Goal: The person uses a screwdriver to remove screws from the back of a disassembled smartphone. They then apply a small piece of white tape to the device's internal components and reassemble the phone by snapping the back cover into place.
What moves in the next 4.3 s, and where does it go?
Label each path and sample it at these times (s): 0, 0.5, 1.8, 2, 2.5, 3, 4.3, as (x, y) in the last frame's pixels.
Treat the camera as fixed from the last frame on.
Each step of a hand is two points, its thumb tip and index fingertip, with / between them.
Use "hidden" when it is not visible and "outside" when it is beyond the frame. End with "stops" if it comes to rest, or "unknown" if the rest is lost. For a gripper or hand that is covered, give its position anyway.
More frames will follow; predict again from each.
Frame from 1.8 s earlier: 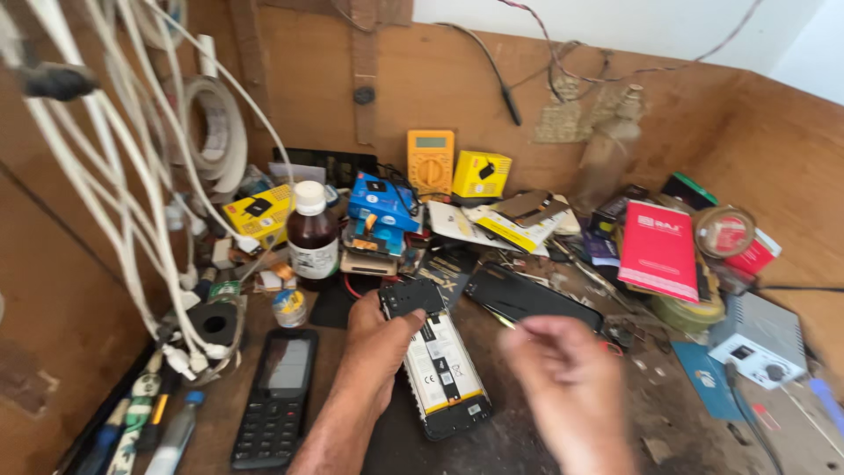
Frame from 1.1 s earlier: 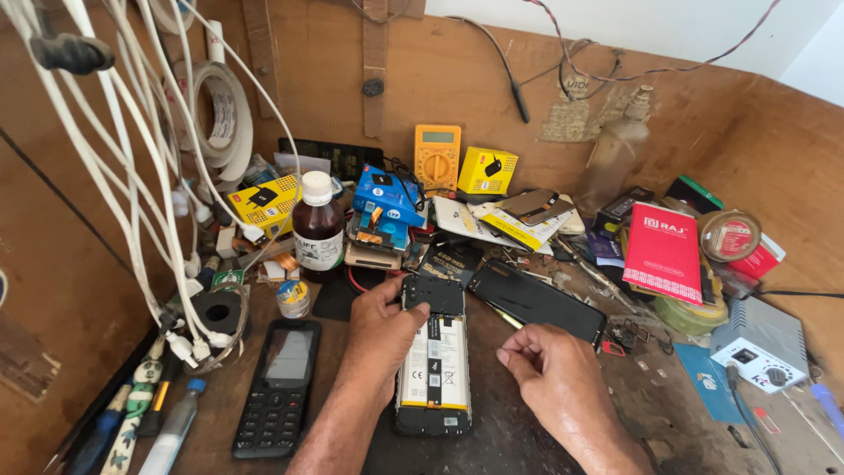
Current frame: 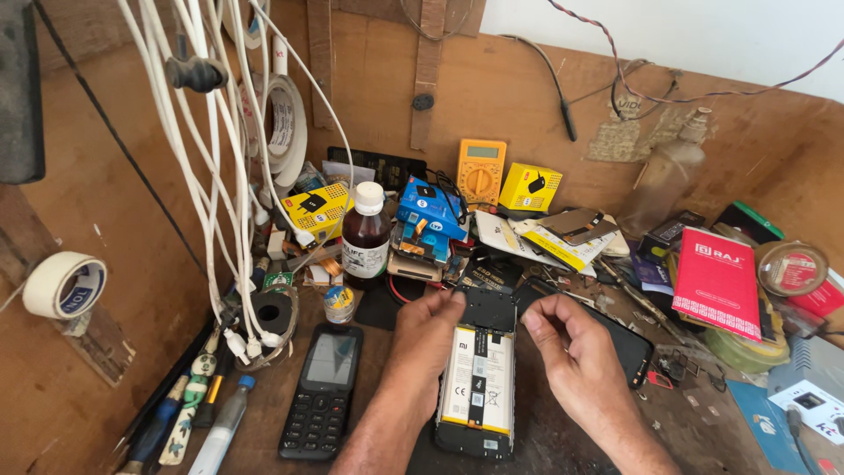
opened smartphone with exposed battery: (479, 375) (479, 375) (481, 376) (481, 375) (513, 369) (512, 374) (519, 375)
left hand: (459, 296)/(473, 301) (461, 304)/(474, 296) (462, 301)/(480, 295) (458, 302)/(475, 300) (476, 292)/(470, 288) (482, 308)/(484, 290) (482, 313)/(487, 291)
right hand: (531, 319)/(531, 324) (529, 307)/(526, 310) (546, 301)/(537, 309) (534, 311)/(524, 315) (513, 331)/(514, 338) (515, 335)/(518, 340) (508, 295)/(503, 301)

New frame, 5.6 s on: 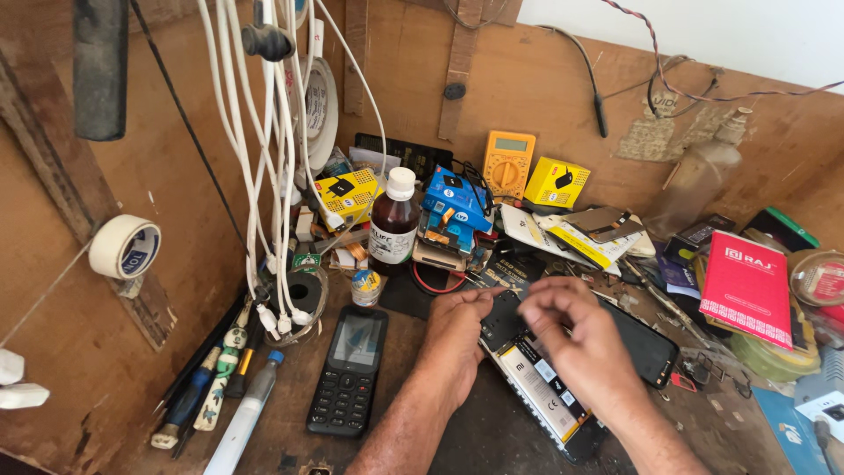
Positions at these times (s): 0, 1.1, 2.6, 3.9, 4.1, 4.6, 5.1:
opened smartphone with exposed battery: (538, 373) (539, 372) (547, 377) (548, 375) (546, 380) stops
left hand: (489, 296)/(507, 289) (506, 302)/(515, 286) (509, 310)/(514, 292) (509, 308)/(519, 292) (514, 308)/(517, 294) stops
right hand: (528, 315)/(526, 315) (537, 311)/(534, 313) (522, 291)/(518, 289) (572, 287)/(561, 282) (626, 288)/(618, 285) (612, 330)/(617, 329) (601, 372)/(616, 365)

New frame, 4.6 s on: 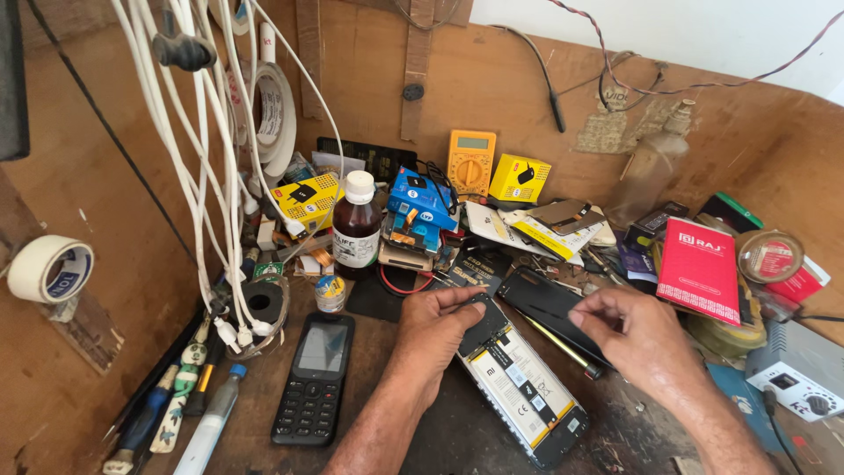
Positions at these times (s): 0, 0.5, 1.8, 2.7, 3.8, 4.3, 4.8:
green-gold precision screwdriver: (559, 343) (552, 341) (539, 275) (534, 281) (533, 283) (534, 284) (541, 282)
right hand: (574, 319)/(580, 317) (565, 360)/(580, 352) (548, 271)/(564, 245) (543, 277)/(559, 253) (540, 280)/(559, 257) (543, 280)/(563, 257) (556, 273)/(574, 254)

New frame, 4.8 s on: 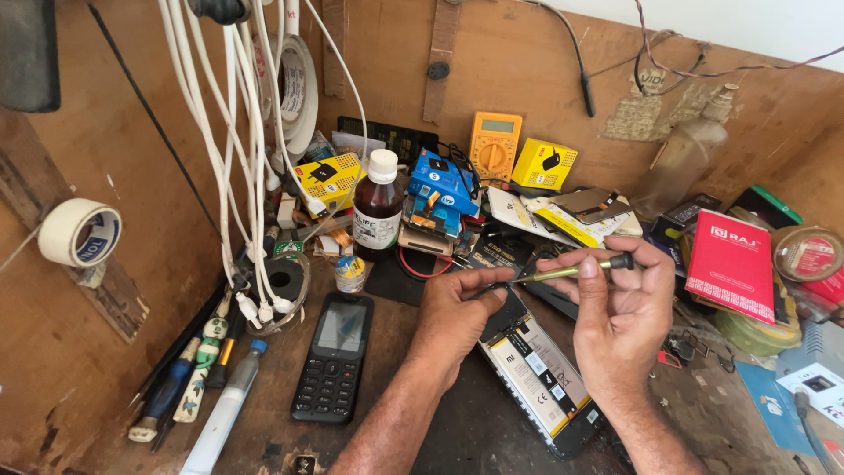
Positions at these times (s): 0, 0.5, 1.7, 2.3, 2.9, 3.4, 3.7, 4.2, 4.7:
green-gold precision screwdriver: (571, 269) (578, 269) (570, 272) (556, 307) (542, 311) (549, 303) (563, 320) stops
left hand: (504, 294)/(512, 276) (507, 285)/(509, 288) (507, 280)/(515, 292) (498, 283)/(512, 283) (489, 283)/(493, 270) (490, 282)/(493, 270) (482, 289)/(496, 288) stops
right hand: (589, 261)/(609, 241) (599, 257)/(617, 240) (559, 283)/(559, 266) (530, 310)/(534, 314) (509, 318)/(524, 314) (526, 306)/(538, 304) (539, 325)/(547, 319) (546, 331)/(555, 329) (535, 327)/(553, 329)

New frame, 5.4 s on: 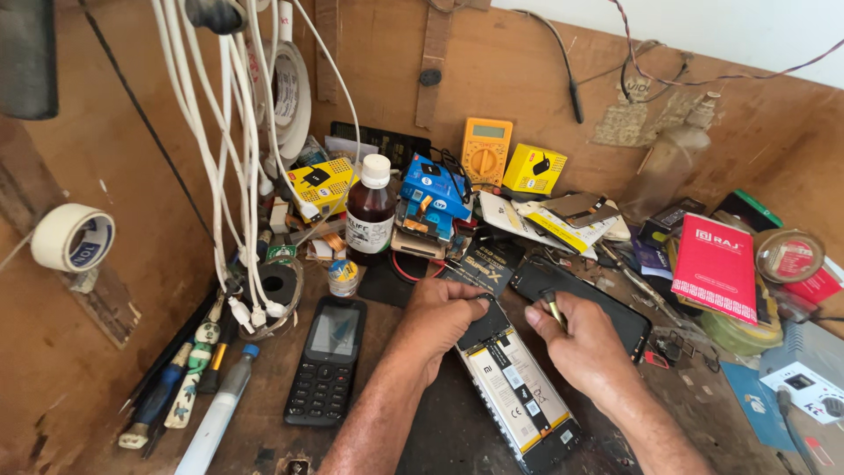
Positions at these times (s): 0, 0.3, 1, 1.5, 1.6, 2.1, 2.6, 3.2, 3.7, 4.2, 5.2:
green-gold precision screwdriver: (558, 314) (569, 315) (547, 324) (547, 317) (552, 319) (556, 320) (542, 316) (559, 331) (553, 324) (539, 306) (538, 303)
right hand: (532, 314)/(541, 323) (537, 319)/(542, 317) (528, 326)/(537, 319) (528, 322)/(530, 320) (530, 325)/(532, 321) (531, 321)/(535, 317) (528, 320)/(533, 319) (522, 303)/(521, 311) (519, 296)/(516, 307) (506, 297)/(501, 300) (505, 296)/(498, 296)

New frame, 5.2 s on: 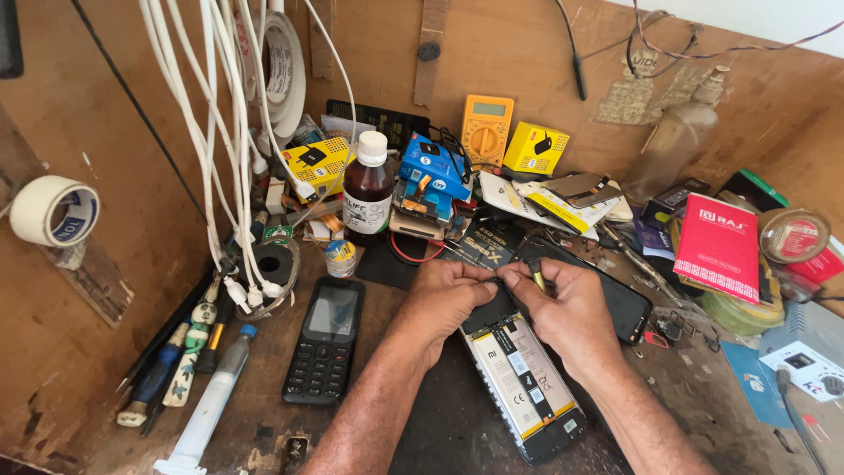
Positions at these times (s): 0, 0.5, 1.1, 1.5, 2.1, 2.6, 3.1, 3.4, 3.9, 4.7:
opened smartphone with exposed battery: (517, 365) (517, 365) (517, 366) (516, 365) (515, 363) (516, 363) (516, 363) (515, 364) (514, 364) (508, 344)
green-gold precision screwdriver: (539, 282) (538, 280) (538, 280) (570, 255) (567, 265) (564, 267) (563, 268) (563, 269) (561, 267) (562, 251)
left hand: (494, 290)/(494, 281) (494, 290)/(493, 281) (495, 290)/(494, 280) (493, 291)/(497, 280) (491, 288)/(495, 278) (492, 289)/(496, 280) (493, 288)/(495, 278) (493, 287)/(493, 278) (493, 276)/(491, 279) (490, 259)/(488, 266)
right hand: (506, 276)/(499, 276) (502, 274)/(503, 277) (507, 272)/(505, 278) (588, 230)/(568, 224) (577, 253)/(599, 236) (571, 255)/(593, 240) (570, 255)/(591, 241) (568, 256)/(590, 243) (566, 255)/(585, 241) (567, 238)/(586, 226)

